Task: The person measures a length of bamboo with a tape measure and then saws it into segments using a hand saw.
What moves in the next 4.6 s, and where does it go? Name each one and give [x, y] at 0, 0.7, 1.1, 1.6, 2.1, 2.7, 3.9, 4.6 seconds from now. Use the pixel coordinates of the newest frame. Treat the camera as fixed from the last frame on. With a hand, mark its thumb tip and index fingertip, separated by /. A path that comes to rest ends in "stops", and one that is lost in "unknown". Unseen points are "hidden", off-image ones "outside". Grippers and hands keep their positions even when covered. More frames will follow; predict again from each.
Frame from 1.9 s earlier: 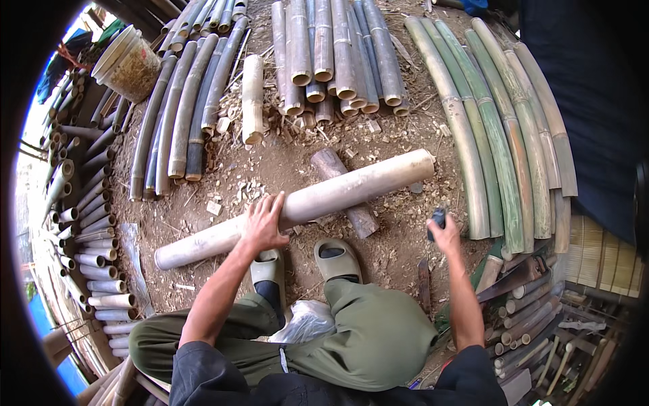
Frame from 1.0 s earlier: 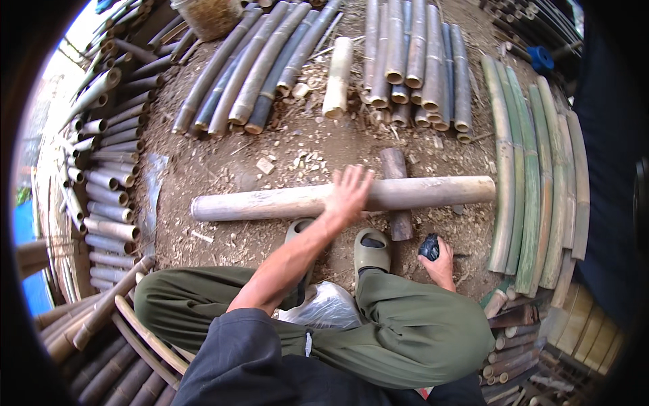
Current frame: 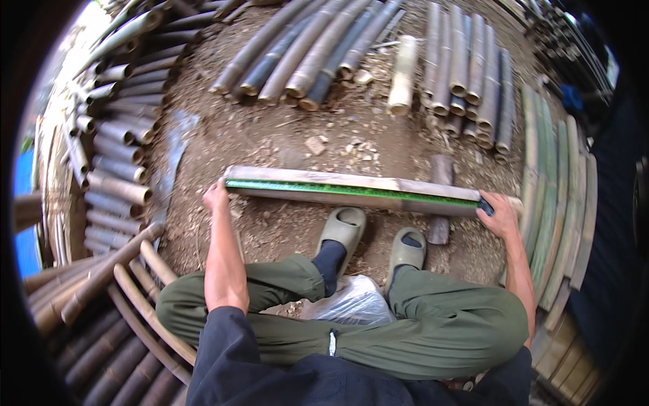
black tape measure: [486, 207] [479, 219] [496, 226] [544, 225] [541, 223] [541, 221] [481, 221] [479, 222]
left hand: [222, 176]/[219, 182] [219, 178]/[218, 172] [235, 161]/[234, 148] [395, 187]/[394, 183] [398, 189]/[394, 186] [380, 178]/[376, 175] [230, 171]/[218, 163] [441, 205]/[424, 181]
right hand: [481, 212]/[485, 192] [475, 225]/[481, 205] [489, 230]/[495, 213] [537, 229]/[541, 215] [531, 227]/[536, 214] [529, 223]/[535, 209] [475, 226]/[479, 208] [472, 225]/[477, 207]

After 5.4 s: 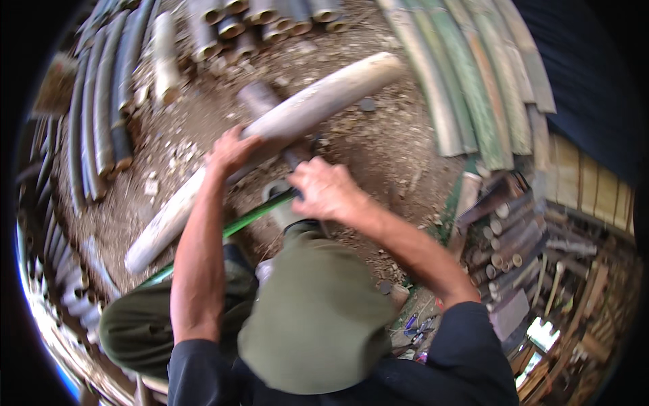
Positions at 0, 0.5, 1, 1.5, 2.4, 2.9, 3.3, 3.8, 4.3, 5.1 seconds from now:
thick pale bamboo pole: [253, 142] [233, 134] [237, 144] [239, 144] [255, 146] [254, 148] [254, 148] [263, 140] [270, 154] [258, 132]
black tape measure: [299, 191] [350, 231] stops
hand saw: [492, 201] [518, 203] [530, 213] [488, 261] [395, 205] [314, 220] [227, 135] [462, 143] [421, 111] [460, 256]
plastic-wrapped low stool: [300, 281] [300, 281] [300, 281] [300, 281] [300, 281] [300, 281] [300, 281] [300, 281] [289, 287] [298, 299]
left hand: [261, 141]/[243, 127] [235, 136]/[233, 132] [245, 139]/[238, 131] [243, 142]/[249, 138] [273, 135]/[250, 126] [273, 135]/[254, 125] [278, 134]/[252, 125] [285, 151]/[268, 108] [284, 281]/[275, 282] [267, 186]/[250, 153]
right hand: [299, 205]/[297, 183] [448, 202]/[467, 204] [520, 237]/[514, 240] [521, 247]/[530, 239] [385, 259]/[407, 243] [373, 294]/[381, 271] [310, 196]/[317, 168] [464, 251]/[458, 260] [461, 246]/[456, 240] [460, 287]/[481, 245]

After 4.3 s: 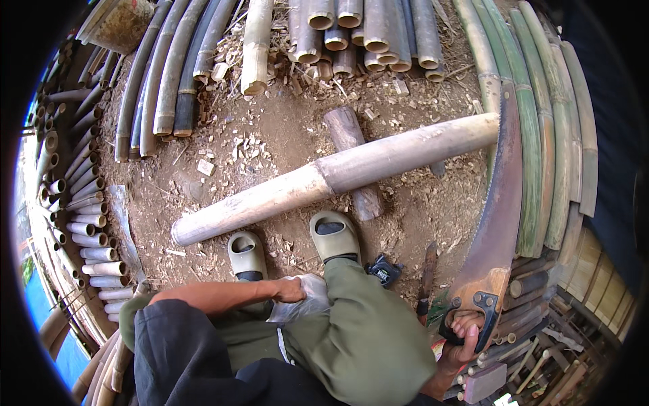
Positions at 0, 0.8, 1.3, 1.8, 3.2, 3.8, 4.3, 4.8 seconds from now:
thick pale bamboo pole: [333, 175] [329, 150] [329, 162] [334, 170] [338, 173] [339, 170] stops
hand saw: [497, 223] [483, 279] [462, 250] [419, 233] [408, 264] [399, 222] [392, 186] [394, 199]
plastic-wrapped low stool: [304, 298] [314, 316] stops
left hand: [307, 296]/[296, 293] [327, 212]/[323, 177] [338, 197]/[341, 150] [372, 169]/[342, 162] [359, 198]/[345, 164] [360, 198]/[347, 163] [364, 199]/[351, 162] [358, 194]/[348, 158]
right hand: [475, 326]/[472, 319] [461, 357]/[490, 328] [451, 338]/[473, 310] [424, 311]/[442, 283] [417, 348]/[432, 321] [411, 303]/[428, 278] [402, 277]/[421, 246] [408, 284]/[425, 253]

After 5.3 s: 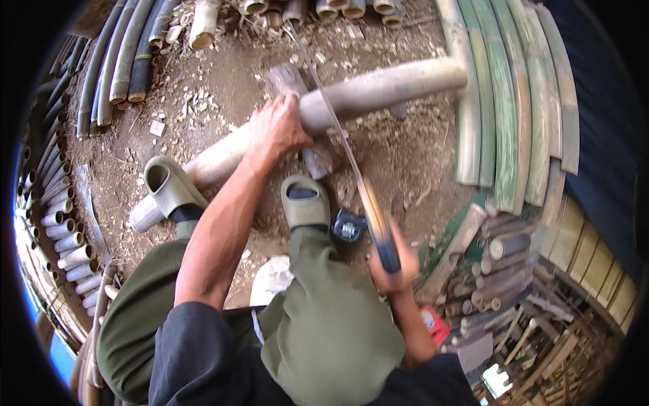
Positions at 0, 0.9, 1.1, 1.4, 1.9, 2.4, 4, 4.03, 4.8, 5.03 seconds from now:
thick pale bamboo pole: [291, 119] [296, 118] [303, 116] [295, 118] [304, 116] [305, 112] [316, 121] [317, 118] [330, 123] [318, 124]
hand saw: [347, 147] [361, 193] [351, 144] [365, 209] [354, 162] [348, 130] [350, 188] [348, 185] [337, 133] [348, 184]
left hand: [310, 135]/[295, 98] [303, 137]/[291, 99] [310, 138]/[298, 98] [302, 139]/[291, 101] [307, 139]/[295, 99] [309, 137]/[299, 94] [391, 113]/[376, 89] [390, 111]/[376, 87] [399, 119]/[381, 95] [392, 115]/[375, 89]
right hand: [375, 249]/[390, 217] [387, 300]/[403, 265] [372, 237]/[387, 205] [393, 304]/[407, 272] [381, 255]/[396, 220] [371, 215]/[386, 180] [384, 282]/[394, 245] [385, 287]/[395, 250] [357, 217]/[371, 179] [374, 273]/[388, 239]

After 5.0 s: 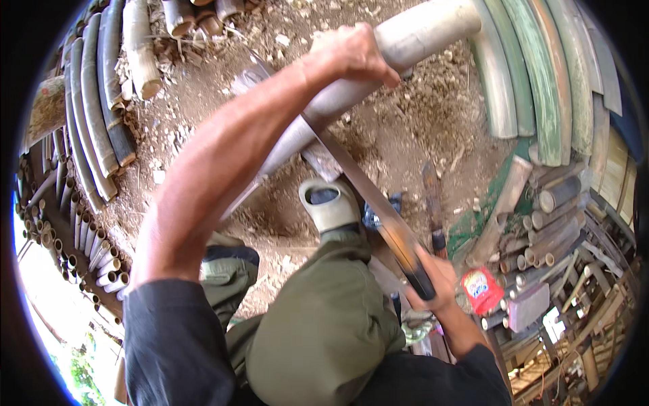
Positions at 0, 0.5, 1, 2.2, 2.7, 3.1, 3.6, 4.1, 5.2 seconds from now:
thick pale bamboo pole: [309, 120] [328, 113] [323, 113] [326, 111] [319, 111] [324, 111] [319, 111] [308, 113] [232, 192]
hand saw: [360, 183] [324, 129] [318, 120] [321, 119] [332, 137] [332, 129] [321, 121] [328, 123] [460, 138]
left hand: [392, 83]/[363, 54] [400, 85]/[372, 54] [397, 87]/[371, 60] [399, 86]/[373, 59] [396, 83]/[370, 60] [397, 84]/[372, 58] [404, 86]/[366, 38] [383, 90]/[363, 52] [392, 70]/[351, 83]
right hand: [406, 276]/[415, 241] [376, 224]/[383, 181] [373, 216]/[379, 174] [374, 210]/[377, 171] [383, 229]/[389, 191] [381, 219]/[385, 182] [373, 209]/[376, 170] [381, 211]/[384, 173] [452, 227]/[469, 207]

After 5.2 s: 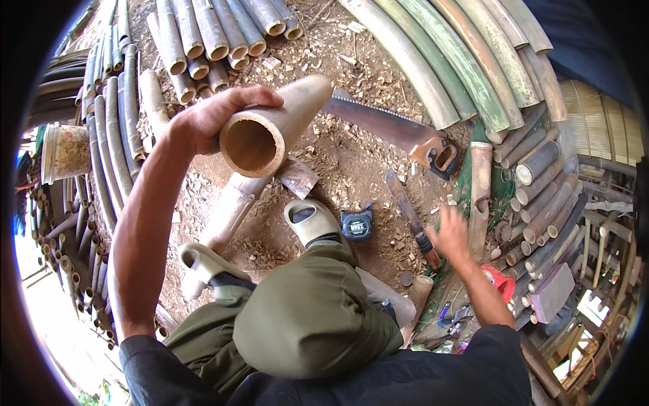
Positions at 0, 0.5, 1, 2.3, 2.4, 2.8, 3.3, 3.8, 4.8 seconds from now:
rusty machete: [411, 216] [410, 226] [243, 109] [347, 105] [327, 118] [347, 133] [371, 119] [404, 190] hidden
short pale bamboo section: [276, 124] [272, 128] [272, 125] [284, 133] [284, 133] [284, 133] [284, 133] [284, 133] [217, 138]
split bamboo half: hidden hidden hidden hidden hidden hidden [309, 162] [310, 203] [268, 144]
left hand: [279, 93]/[281, 113] [239, 98]/[255, 104] [238, 125]/[258, 112] [325, 25]/[334, 13] outside [304, 58]/[312, 51] [278, 55]/[288, 30] [286, 229]/[265, 202] [254, 149]/[257, 142]
right hand: [433, 225]/[443, 202] [413, 268]/[419, 255] [286, 182]/[303, 159] [372, 151]/[385, 155] [363, 172]/[376, 173] [358, 182]/[372, 178] [394, 140]/[406, 136] [407, 227]/[422, 217] [292, 173]/[292, 141]

